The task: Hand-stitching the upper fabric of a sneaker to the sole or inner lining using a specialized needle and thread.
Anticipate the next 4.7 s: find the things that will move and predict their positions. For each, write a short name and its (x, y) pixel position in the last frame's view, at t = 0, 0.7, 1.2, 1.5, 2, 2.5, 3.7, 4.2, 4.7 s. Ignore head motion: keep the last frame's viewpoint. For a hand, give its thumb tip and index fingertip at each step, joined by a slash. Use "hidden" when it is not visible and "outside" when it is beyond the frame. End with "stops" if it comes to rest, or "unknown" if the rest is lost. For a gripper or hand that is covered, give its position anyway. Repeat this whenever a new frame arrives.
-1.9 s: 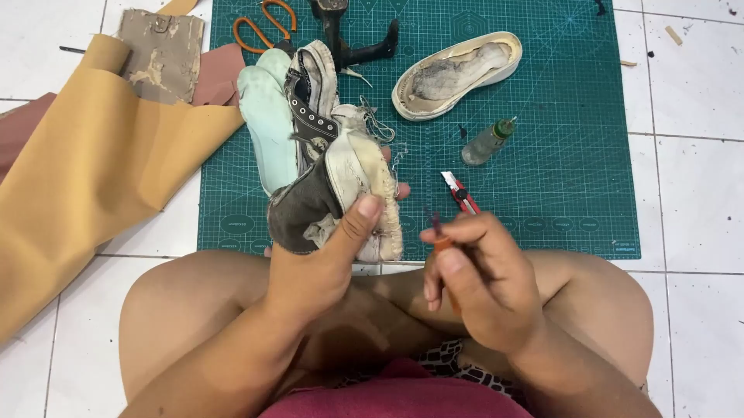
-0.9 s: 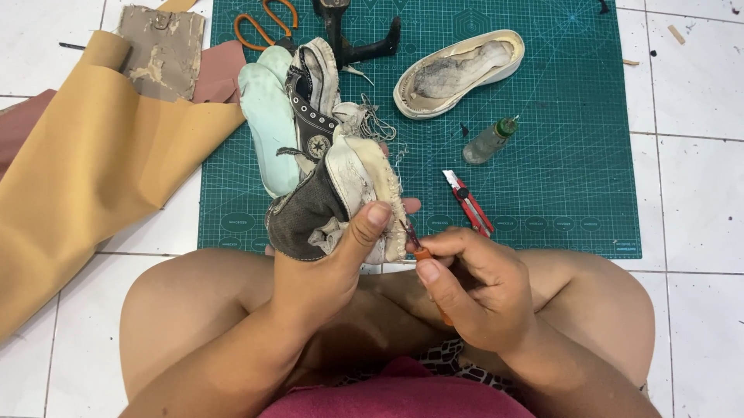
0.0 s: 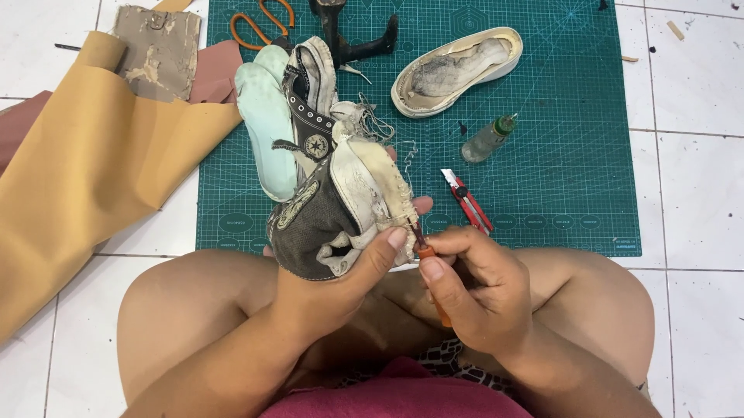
worn black and white sneaker upper: (343, 203) (338, 201) (347, 210) (352, 214) (363, 210) (358, 211) (372, 222) (355, 212) (346, 185)
orange-handled stitching awl: (429, 258) (430, 259) (431, 257) (428, 256) (451, 274) (437, 256) (458, 218) (617, 143) (409, 224)
left hand: (404, 234)/(390, 166) (408, 238)/(400, 178) (408, 240)/(393, 169) (396, 226)/(397, 174) (421, 239)/(411, 180) (398, 223)/(397, 179) (384, 205)/(388, 188) (356, 188)/(357, 183) (357, 140)/(336, 135)
right hand: (431, 264)/(421, 255) (434, 263)/(426, 252) (433, 260)/(427, 252) (429, 262)/(425, 257) (465, 242)/(477, 249) (437, 264)/(428, 257) (466, 222)/(455, 213) (637, 127)/(597, 145) (375, 225)/(374, 205)

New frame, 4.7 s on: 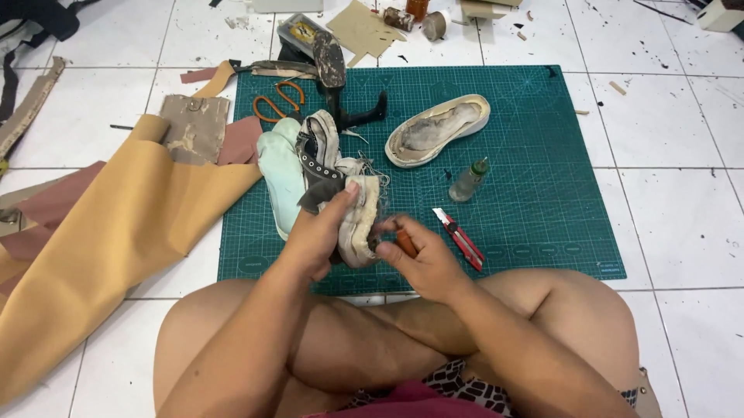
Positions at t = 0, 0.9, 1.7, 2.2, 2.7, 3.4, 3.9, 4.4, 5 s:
worn black and white sneaker upper: (352, 215) (384, 236) (381, 231) (406, 261) (388, 231) (410, 247) (381, 218) (400, 233) (350, 194)
orange-handled stitching awl: (405, 242) (554, 175) (467, 224) (479, 221) (458, 224) (548, 169) (455, 229) (466, 214) (445, 239)
left hand: (359, 176)/(343, 178) (363, 218)/(372, 208) (387, 269)/(385, 233) (364, 292)/(407, 272) (403, 272)/(413, 271) (418, 265)/(420, 237) (397, 229)/(391, 211) (413, 230)/(409, 217) (367, 201)/(358, 178)
right hand: (377, 243)/(375, 228) (517, 163)/(531, 181) (435, 223)/(433, 222) (444, 232)/(448, 222) (440, 228)/(430, 226) (540, 153)/(526, 175) (427, 231)/(422, 207) (421, 205)/(434, 217) (451, 204)/(444, 196)

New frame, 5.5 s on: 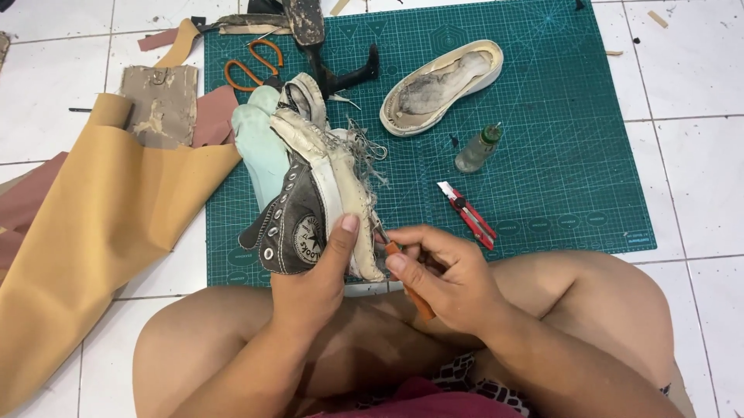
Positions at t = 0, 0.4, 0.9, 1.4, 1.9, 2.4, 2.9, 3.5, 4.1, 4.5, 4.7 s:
worn black and white sneaker upper: (320, 203) (320, 203) (321, 200) (331, 204) (345, 206) (344, 215) (331, 212) (357, 219) (378, 229) (428, 193) (450, 215)
orange-handled stitching awl: (403, 267) (402, 267) (403, 267) (403, 262) (426, 275) (456, 243) (535, 168) (576, 169) (546, 165) (528, 189) (524, 189)
left hand: (350, 211)/(331, 174) (354, 210)/(334, 178) (346, 220)/(329, 179) (371, 234)/(350, 191) (384, 223)/(357, 189) (367, 240)/(351, 200) (326, 213)/(309, 186) (314, 237)/(319, 214) (365, 290)/(369, 245) (409, 333)/(421, 268) (369, 293)/(411, 237)
right hand: (395, 258)/(387, 236) (395, 258)/(387, 236) (395, 258)/(386, 238) (402, 252)/(392, 234) (425, 233)/(419, 227) (417, 249)/(402, 210) (506, 151)/(505, 159) (579, 134)/(584, 151) (519, 160)/(498, 148) (483, 194)/(480, 169) (491, 190)/(481, 164)

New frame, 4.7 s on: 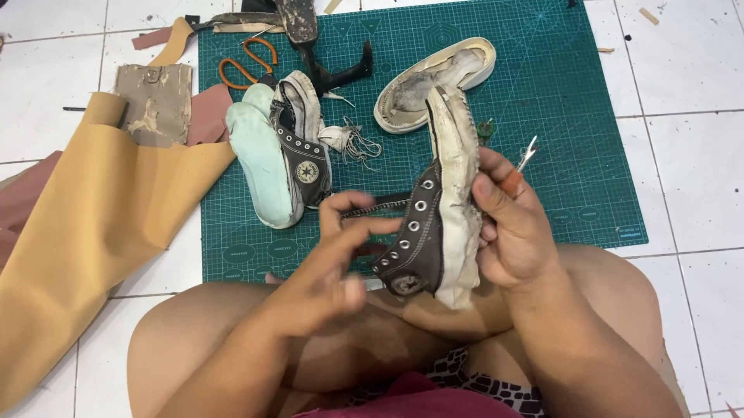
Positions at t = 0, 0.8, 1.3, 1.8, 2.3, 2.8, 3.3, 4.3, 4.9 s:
worn black and white sneaker upper: (439, 209) (363, 207) (326, 190) (327, 193) (323, 188) (317, 183) (318, 183) (337, 193) (399, 249)
orange-handled stitching awl: (511, 182) (455, 226) (482, 204) (404, 245) (398, 252) (398, 252) (398, 251) (398, 251) (430, 236)
left hand: (356, 282)/(401, 230) (394, 238)/(378, 221) (358, 229)/(341, 209) (361, 236)/(337, 205) (356, 230)/(333, 210) (358, 240)/(338, 208) (361, 242)/(338, 211) (372, 238)/(353, 246) (383, 246)/(384, 249)
right hand: (480, 183)/(470, 158) (407, 227)/(406, 215) (475, 190)/(480, 171) (409, 252)/(391, 232) (403, 260)/(386, 240) (402, 263)/(386, 242) (404, 262)/(386, 236) (398, 261)/(394, 253) (587, 169)/(562, 168)

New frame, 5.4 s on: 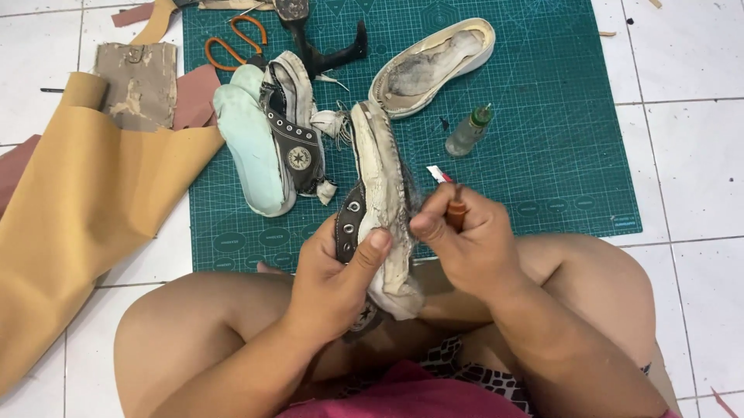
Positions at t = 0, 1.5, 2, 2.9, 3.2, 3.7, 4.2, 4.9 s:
worn black and white sneaker upper: (378, 209) (328, 192) (322, 180) (343, 192) (340, 200) (360, 207) (367, 207) (353, 201)
orange-handled stitching awl: (456, 212) (389, 253) (388, 254) (395, 246) (418, 232) (429, 244) (423, 225) (417, 214)
left hand: (383, 224)/(379, 241) (362, 241)/(344, 224) (363, 242)/(343, 226) (377, 245)/(350, 224) (345, 232)/(346, 211) (357, 231)/(358, 208) (374, 234)/(379, 214) (356, 220)/(361, 197)
right hand: (413, 210)/(424, 230) (395, 264)/(379, 249) (394, 264)/(374, 249) (401, 258)/(397, 255) (419, 236)/(417, 236) (398, 256)/(395, 223) (390, 226)/(407, 244) (381, 221)/(383, 222)

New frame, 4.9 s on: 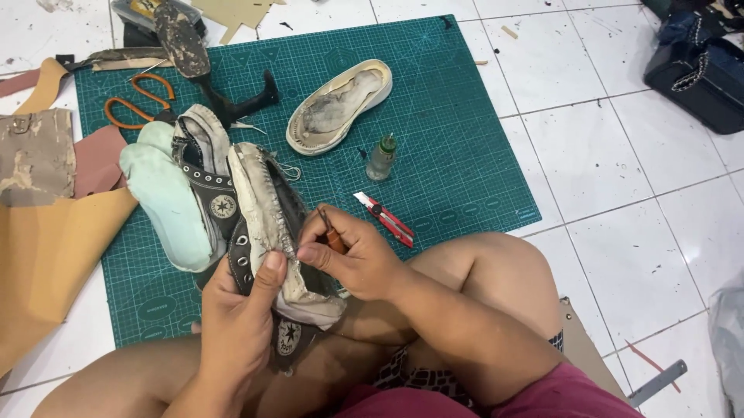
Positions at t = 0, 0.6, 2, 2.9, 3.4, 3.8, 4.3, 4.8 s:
worn black and white sneaker upper: (273, 238) (256, 223) (268, 233) (231, 217) (232, 216) (262, 227) (260, 228) (293, 249)
orange-handled stitching awl: (334, 239) (329, 246) (334, 275) (329, 305) (314, 274) (318, 270) (332, 291) (327, 293)
left hand: (278, 255)/(282, 233) (263, 247)/(260, 228) (264, 254)/(277, 239) (273, 256)/(263, 242) (277, 261)/(269, 251) (283, 263)/(283, 245) (272, 259)/(276, 248) (295, 264)/(303, 249)
right hand: (301, 252)/(304, 253) (298, 253)/(292, 251) (294, 280)/(314, 289) (318, 294)/(305, 268) (318, 287)/(313, 274) (316, 286)/(322, 280) (310, 298)/(314, 282) (315, 302)/(322, 281)

